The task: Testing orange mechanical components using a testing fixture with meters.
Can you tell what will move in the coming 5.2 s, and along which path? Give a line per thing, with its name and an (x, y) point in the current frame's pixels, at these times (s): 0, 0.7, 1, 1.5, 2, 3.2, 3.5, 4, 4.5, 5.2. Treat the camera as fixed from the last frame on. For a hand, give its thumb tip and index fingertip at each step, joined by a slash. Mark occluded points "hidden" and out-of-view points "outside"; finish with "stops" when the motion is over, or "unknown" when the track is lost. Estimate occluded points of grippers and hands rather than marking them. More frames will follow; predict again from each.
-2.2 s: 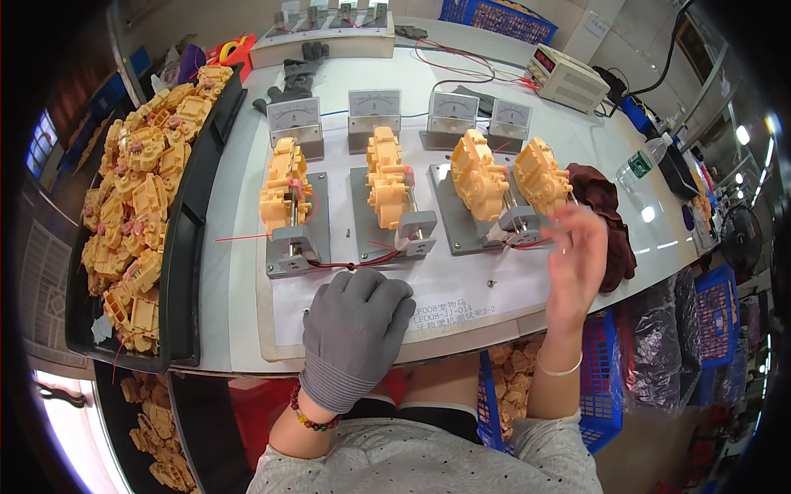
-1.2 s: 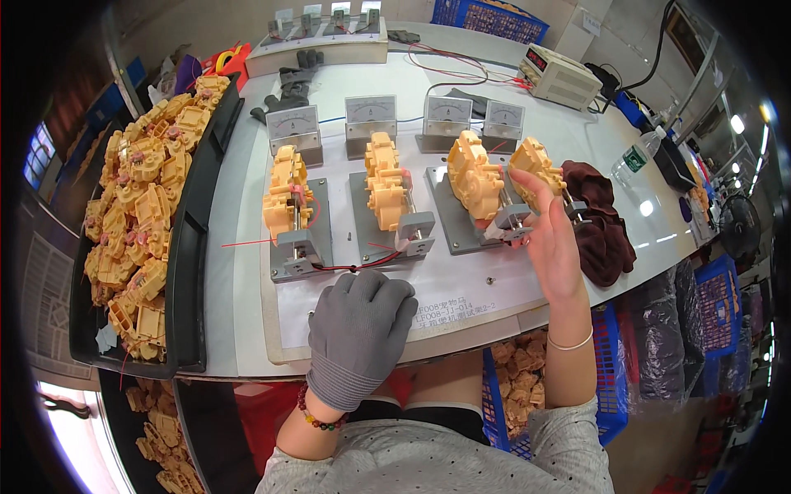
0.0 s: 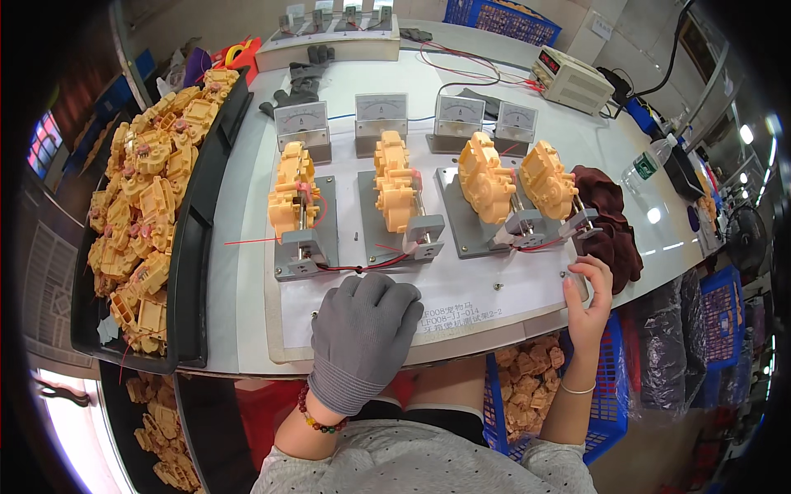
orange plastic gearbox: (293, 190) (293, 190) (293, 190) (293, 190) (293, 190) (293, 190) (293, 190) (293, 190) (300, 157) hidden
orange plastic gearbox: (394, 182) (394, 182) (394, 182) (394, 182) (383, 92) hidden hidden hidden hidden hidden
left hand: (409, 307)/(405, 301) (409, 307)/(405, 300) (409, 309)/(406, 299) (425, 245)/(410, 205) (427, 131)/(395, 120) (308, 310)/(302, 306) (304, 308)/(300, 304) (291, 317)/(286, 304) (339, 165)/(313, 171) (213, 140)/(209, 131)
right hand: (569, 281)/(574, 269) (566, 277)/(567, 266) (568, 277)/(566, 268) (434, 302)/(451, 242) (459, 314)/(462, 249) (440, 298)/(440, 287) (494, 281)/(499, 274) (555, 274)/(564, 267) (304, 323)/(296, 263) (464, 277)/(485, 230)

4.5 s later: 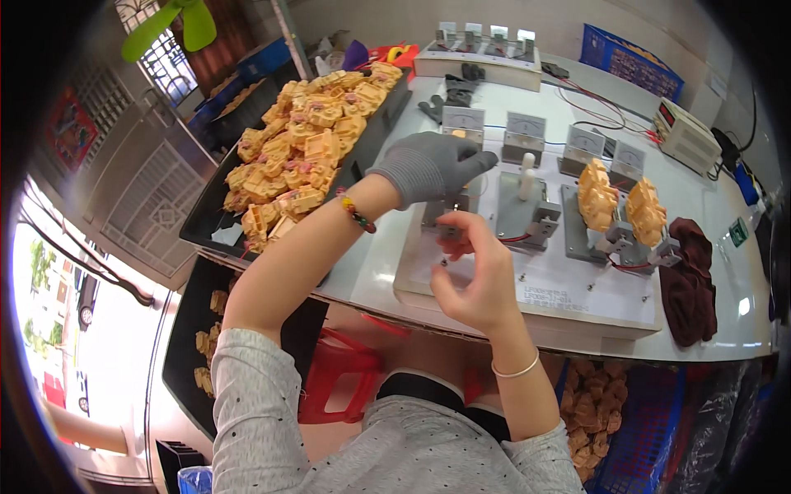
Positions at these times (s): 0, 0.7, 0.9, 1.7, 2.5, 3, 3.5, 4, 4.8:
orange plastic gearbox: (597, 195) (597, 195) (597, 195) (502, 67) hidden hidden hidden hidden hidden
orange plastic gearbox: (645, 212) (645, 212) (645, 212) (645, 212) (645, 212) (638, 223) (369, 50) hidden hidden
left hand: (489, 158)/(465, 160) (396, 111)/(390, 105) (569, 167)/(554, 143) (518, 53)/(503, 48) (532, 97)/(528, 84) (657, 222)/(639, 210) (384, 21)/(382, 26) (208, 199)/(212, 195) (218, 202)/(216, 191)
right hand: (433, 264)/(444, 215) (566, 265)/(588, 229) (565, 267)/(591, 229) (606, 282)/(633, 245) (658, 278)/(673, 252) (640, 283)/(656, 264) (664, 341)/(699, 283) (508, 448)/(481, 426) (471, 449)/(442, 424)

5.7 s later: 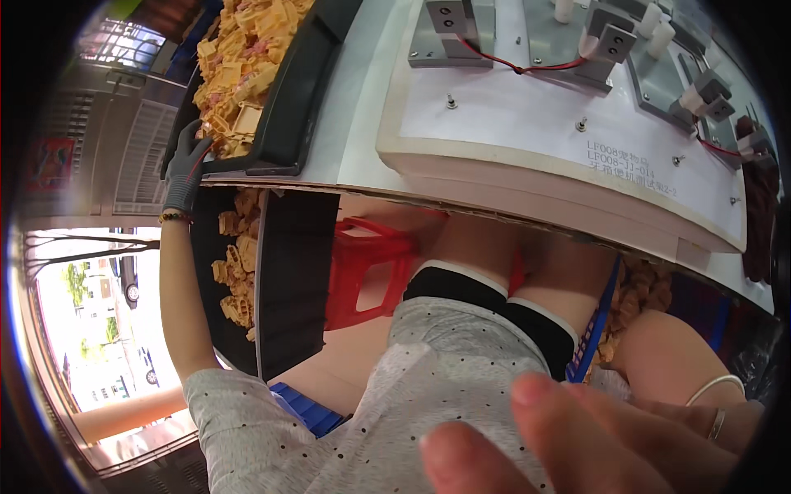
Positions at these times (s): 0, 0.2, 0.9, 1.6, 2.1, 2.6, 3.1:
left hand: (207, 139)/(197, 124) (192, 149)/(188, 134) (196, 157)/(187, 142) (192, 135)/(189, 122) (186, 127)/(186, 118) (184, 153)/(179, 137) (312, 94)/(308, 64)
right hand: (487, 440)/(449, 407) (464, 434)/(423, 398) (442, 448)/(409, 412) (408, 493)/(389, 459) outside/(402, 463) (556, 460)/(577, 423) (526, 332)/(530, 323)

